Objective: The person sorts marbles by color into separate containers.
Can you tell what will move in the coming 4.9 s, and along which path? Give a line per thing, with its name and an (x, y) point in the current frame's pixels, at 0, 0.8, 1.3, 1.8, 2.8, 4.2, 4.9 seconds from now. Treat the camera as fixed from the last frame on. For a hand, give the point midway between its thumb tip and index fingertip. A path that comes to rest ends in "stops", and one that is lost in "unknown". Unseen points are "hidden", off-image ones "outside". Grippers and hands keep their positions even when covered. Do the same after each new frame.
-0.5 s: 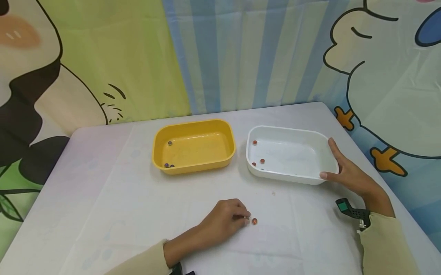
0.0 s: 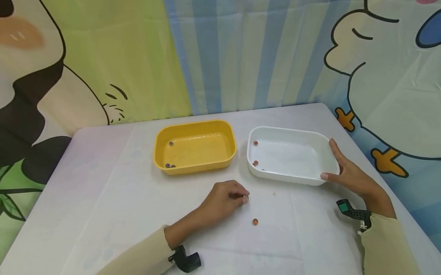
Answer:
reddish glass marble: (246, 198) (253, 166) (256, 157) (257, 150) (309, 173) stops
left hand: (247, 200) (254, 166) (256, 157) (256, 150) (253, 140) (256, 213) (258, 219)

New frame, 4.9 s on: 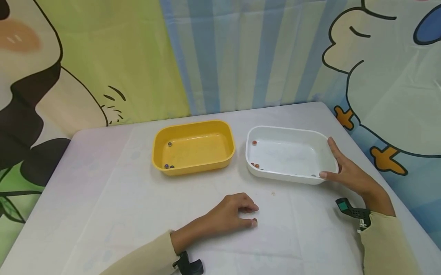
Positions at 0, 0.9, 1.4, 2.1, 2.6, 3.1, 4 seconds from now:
red glass marble: (255, 222) (256, 216) (248, 200) (240, 166) (255, 155) (255, 146) (315, 159)
left hand: (256, 218) (257, 218) (248, 202) (242, 167) (255, 156) (255, 146) (246, 133)

